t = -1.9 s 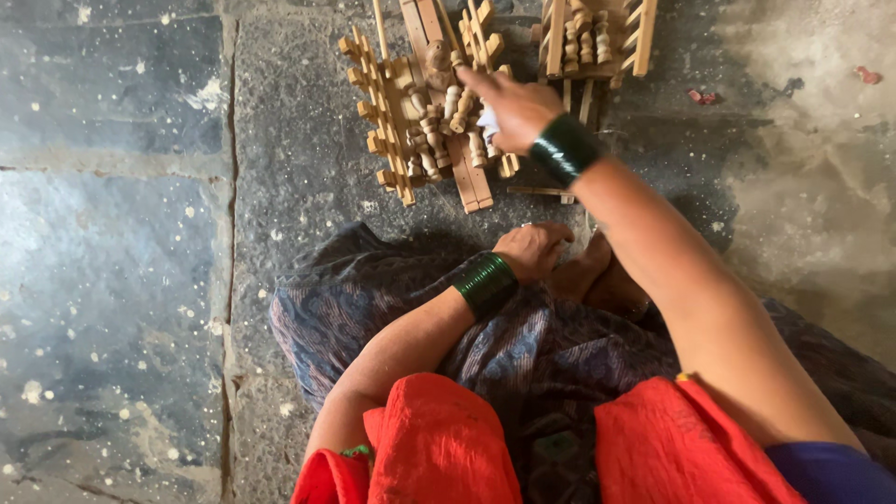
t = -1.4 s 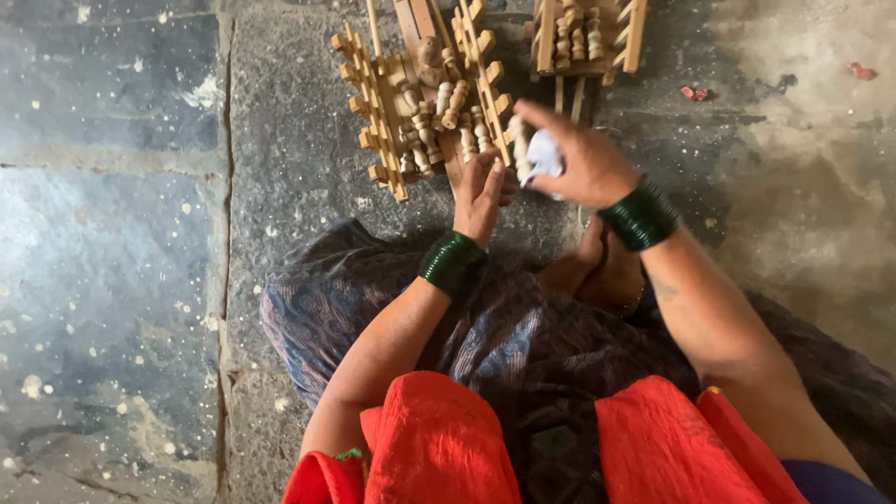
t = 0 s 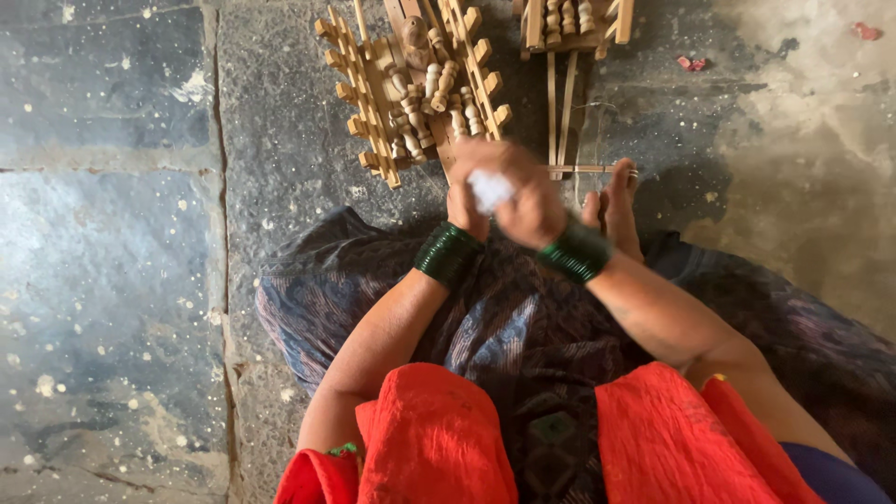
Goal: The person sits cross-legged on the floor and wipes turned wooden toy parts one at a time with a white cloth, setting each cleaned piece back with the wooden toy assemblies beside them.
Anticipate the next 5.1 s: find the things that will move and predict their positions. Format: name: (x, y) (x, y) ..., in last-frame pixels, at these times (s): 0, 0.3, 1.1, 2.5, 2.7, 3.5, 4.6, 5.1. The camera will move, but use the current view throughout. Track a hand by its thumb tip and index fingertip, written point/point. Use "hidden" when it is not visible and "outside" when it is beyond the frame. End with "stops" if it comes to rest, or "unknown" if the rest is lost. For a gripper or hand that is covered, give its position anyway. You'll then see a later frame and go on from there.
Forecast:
white cloth: (489, 189) (505, 168) (538, 161) (569, 161) (581, 171) (584, 151) (580, 158) (599, 143)
pale turned wooden spindle: hidden hidden (508, 149) (539, 147) (552, 157) (538, 147) (532, 136) (546, 113)
left hand: (472, 160)/(494, 149) (490, 168)/(502, 158) (487, 145)/(511, 159) (510, 153)/(531, 186) (520, 159)/(540, 197) (502, 147)/(527, 181) (498, 151)/(526, 171) (510, 161)/(505, 141)
right hand: (488, 181)/(463, 163) (489, 148)/(480, 139) (521, 160)/(511, 141) (551, 148)/(530, 112) (572, 157)/(550, 118) (565, 131)/(554, 106) (558, 133)/(546, 116) (572, 130)/(561, 114)

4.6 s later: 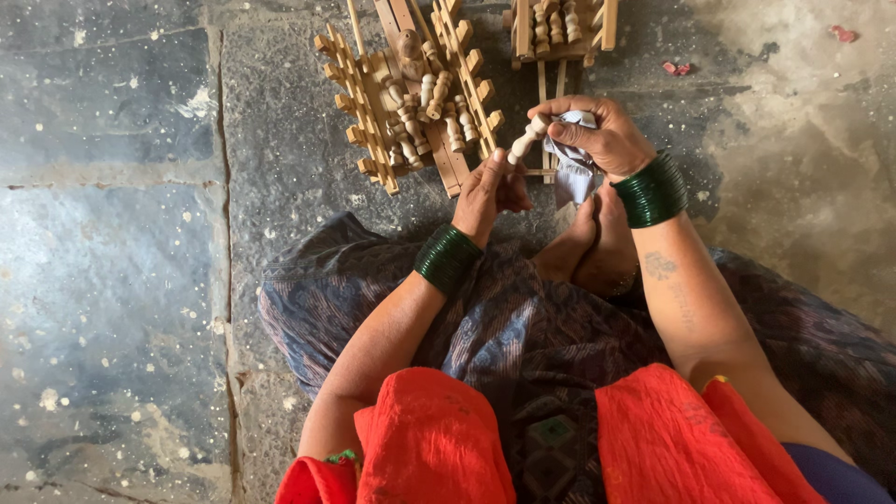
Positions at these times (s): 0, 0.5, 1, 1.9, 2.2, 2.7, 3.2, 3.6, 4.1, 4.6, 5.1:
white cloth: (573, 157) (591, 143) (572, 14) outside outside (585, 11) (451, 111) (480, 72) (582, 121) (566, 128) (530, 137)
pale turned wooden spindle: (526, 139) (539, 117) outside (579, 4) (578, 11) stops
thick tan wooden spindle: (438, 94) (438, 94) (438, 94) (438, 94) (438, 94) (438, 94) (454, 76) (461, 69) (542, 110) (515, 147) (509, 153)
left hand: (493, 153)/(521, 173) (506, 164)/(501, 145) (575, 202)/(571, 210) (565, 228)/(562, 225) (561, 243)/(558, 238) (568, 251)/(567, 242) (564, 252)/(564, 241) (562, 239)/(565, 232) (511, 156)/(525, 162) (521, 171)/(507, 164) (513, 172)/(498, 163)
right hand: (551, 133)/(539, 117) (565, 131)/(553, 116) (573, 9)/outside outside outside (581, 12)/(574, 0) (453, 114)/(442, 89) (453, 81)/(453, 59) (557, 79)/(542, 83) (563, 93)/(555, 74) (513, 129)/(515, 119)

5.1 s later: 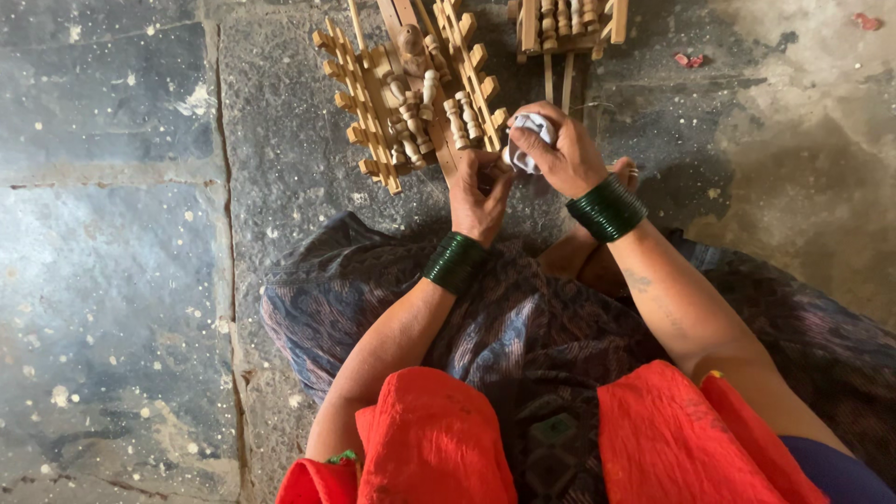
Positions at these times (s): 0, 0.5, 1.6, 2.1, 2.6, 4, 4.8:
white cloth: (529, 140) (552, 144) (549, 146) (550, 145) (574, 130) (559, 152) (561, 148)
thick tan wooden spindle: (510, 154) (529, 164) (525, 151) (525, 149) (501, 137) (521, 145) (531, 144)
left hand: (513, 173)/(499, 165) (504, 158)/(524, 179) (496, 151)/(518, 169) (504, 158)/(510, 159) (469, 151)/(505, 164) (507, 166)/(502, 148) (506, 157)/(508, 158)
right hand: (512, 133)/(514, 121) (538, 127)/(536, 135) (539, 122)/(533, 128) (540, 121)/(535, 122) (578, 106)/(570, 78) (535, 151)/(527, 124) (552, 107)/(543, 121)

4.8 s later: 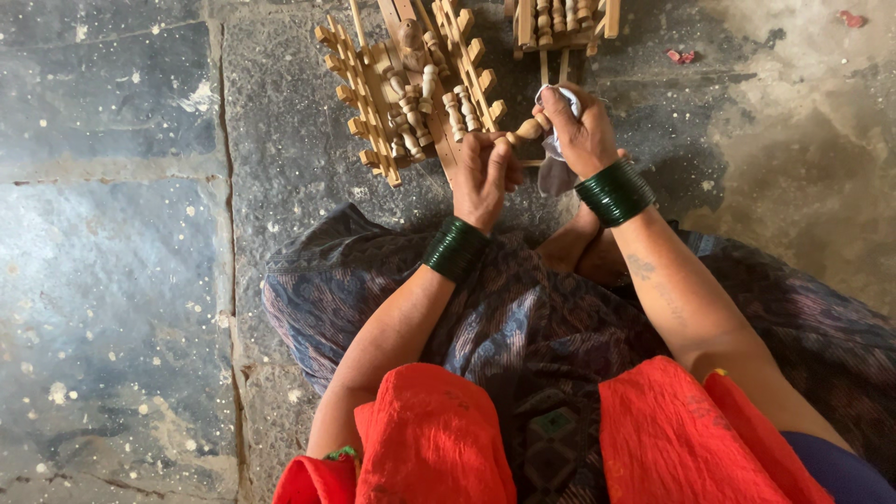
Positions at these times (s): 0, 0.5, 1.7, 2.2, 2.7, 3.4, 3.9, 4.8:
white cloth: (556, 133) (549, 134) (554, 129) (549, 134) (555, 142) (554, 151) (584, 133) (520, 83)
thick tan wooden spindle: (526, 130) (523, 132) (527, 135) (524, 138) (514, 127) (522, 131) (573, 66) hidden
left hand: (502, 143)/(504, 144) (506, 146)/(503, 140) (510, 151)/(504, 148) (490, 146)/(509, 157) (475, 141)/(505, 170) (477, 142)/(500, 173) (518, 158)/(528, 155) (546, 176)/(554, 175)
right hand: (547, 92)/(539, 108) (539, 98)/(535, 110) (543, 96)/(538, 109) (538, 102)/(535, 113) (561, 98)/(541, 86) (537, 142)/(530, 120) (578, 73)/(587, 66) (508, 72)/(510, 33)

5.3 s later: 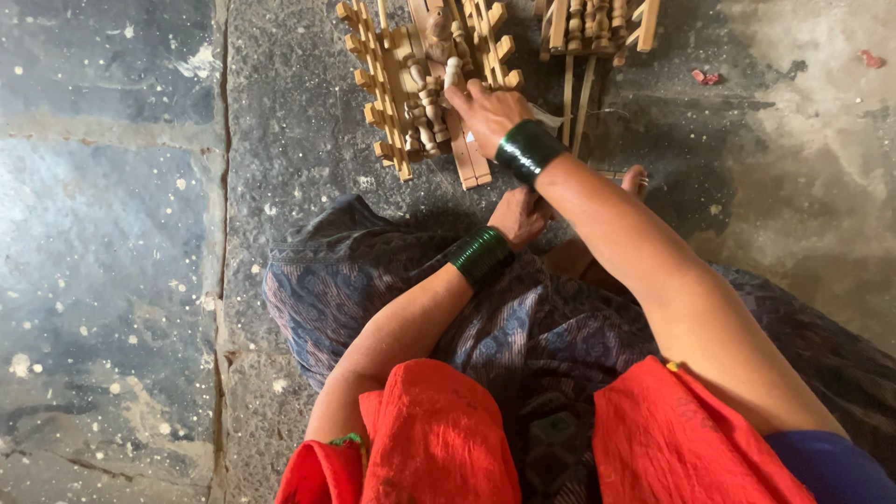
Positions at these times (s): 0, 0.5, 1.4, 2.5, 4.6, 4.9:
white cloth: (543, 119) (543, 143) (503, 175) (560, 158) hidden (655, 105)
cream turned wooden spindle: (494, 117) (524, 112) (514, 129) (527, 179) hidden hidden
left hand: (551, 200)/(554, 193) (518, 169)/(528, 156) (497, 166)/(515, 164) (506, 161)/(534, 157) (608, 231)/(590, 235) (585, 227)/(551, 233)
right hand: (495, 129)/(453, 85) (525, 152)/(529, 79) (505, 160)/(500, 143) (563, 112)/(555, 112) unknown

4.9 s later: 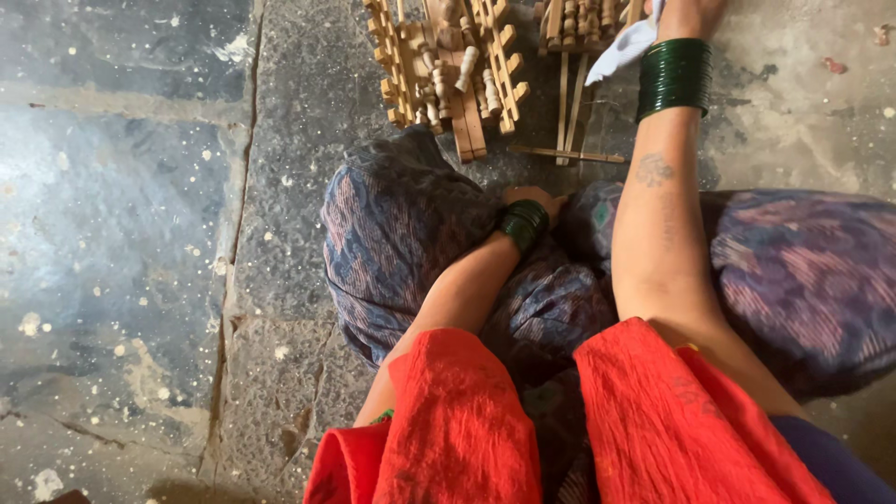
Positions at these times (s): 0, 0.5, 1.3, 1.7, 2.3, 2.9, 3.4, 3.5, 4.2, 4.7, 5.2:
white cloth: (626, 49) (640, 55) outside outside (473, 49) (498, 42) (537, 118) (537, 99) (540, 77) (502, 88) (521, 85)
whitish turned wooden spindle: (466, 67) (466, 67) (466, 67) (466, 67) (475, 58) (485, 49) (490, 57) (491, 58) (498, 69) hidden hidden
left hand: (572, 191)/(542, 203) (534, 197)/(507, 206) (528, 199)/(518, 205) (535, 204)/(531, 206) (541, 206)/(537, 207) (542, 199)/(541, 199) (518, 90)/(526, 79) (522, 73)/(522, 58) (503, 75)/(499, 53) (485, 70)/(504, 66) (501, 52)/(529, 69)
right hand: outside outside outside outside (458, 76)/(456, 8) (487, 76)/(485, 16) (531, 140)/(525, 89) (515, 127)/(521, 68) (573, 73)/(552, 45) (505, 109)/(496, 48) (524, 79)/(525, 57)

